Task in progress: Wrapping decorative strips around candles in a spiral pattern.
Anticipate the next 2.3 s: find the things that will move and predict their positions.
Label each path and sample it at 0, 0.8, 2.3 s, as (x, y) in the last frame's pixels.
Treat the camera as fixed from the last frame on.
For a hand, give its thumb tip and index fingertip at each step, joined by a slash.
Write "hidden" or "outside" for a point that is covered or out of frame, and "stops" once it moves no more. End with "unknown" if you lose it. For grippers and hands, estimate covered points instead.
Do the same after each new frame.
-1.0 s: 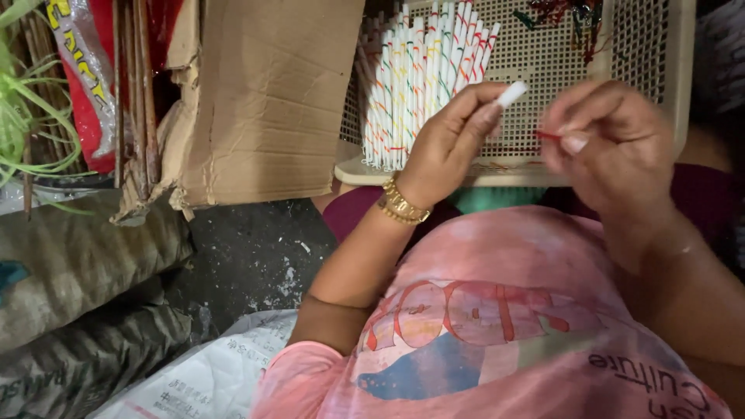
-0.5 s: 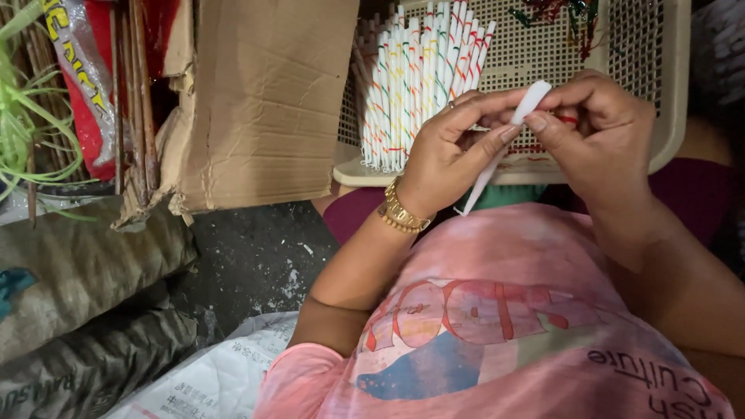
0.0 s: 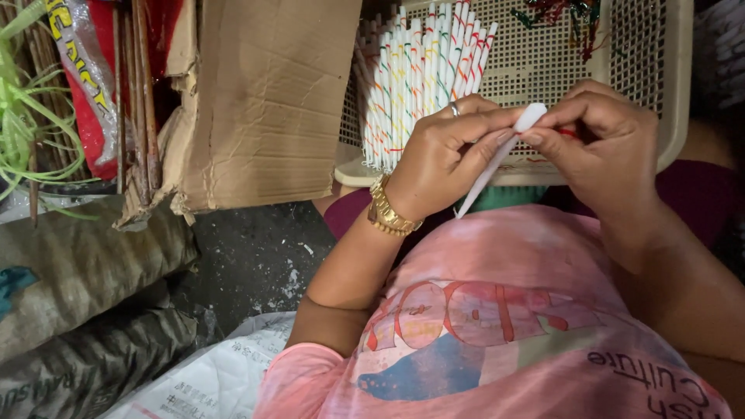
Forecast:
white taper candle: (498, 158) (487, 157) (512, 79)
red foil strip: (565, 133) (530, 109) (514, 73)
left hand: (506, 134)/(525, 111) (507, 131)/(517, 90) (513, 44)/(515, 11)
right hand: (518, 131)/(539, 127) (540, 108)/(545, 110) (520, 92)/(525, 100)

